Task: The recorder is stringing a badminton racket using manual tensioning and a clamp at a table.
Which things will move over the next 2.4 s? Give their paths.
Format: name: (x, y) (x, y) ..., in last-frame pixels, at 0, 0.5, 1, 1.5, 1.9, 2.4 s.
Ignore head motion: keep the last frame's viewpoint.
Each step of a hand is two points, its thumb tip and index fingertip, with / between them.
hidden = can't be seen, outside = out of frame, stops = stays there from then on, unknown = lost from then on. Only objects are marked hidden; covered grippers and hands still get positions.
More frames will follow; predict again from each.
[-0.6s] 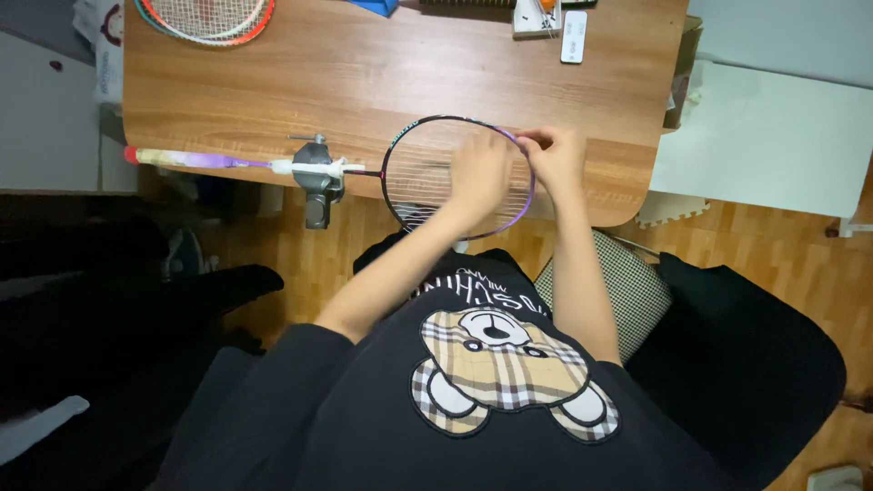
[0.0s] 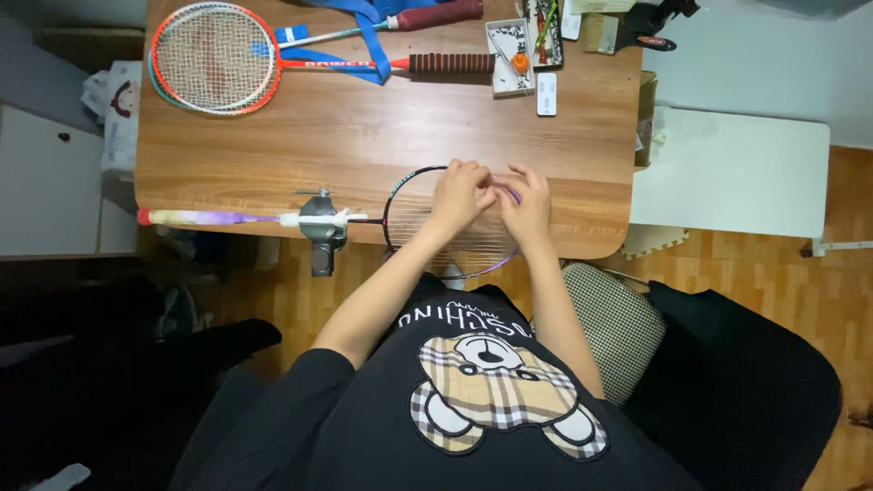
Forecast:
thin white racket string: (491, 181) (416, 186) (394, 203) (390, 206) (393, 203) (398, 192)
left hand: (491, 190)/(483, 185) (404, 188)/(401, 183) (387, 206)/(398, 199) (385, 203)/(397, 195) (385, 198)/(395, 192) (385, 177)/(394, 180)
right hand: (500, 187)/(497, 176) (425, 189)/(427, 188) (392, 202)/(395, 200) stops

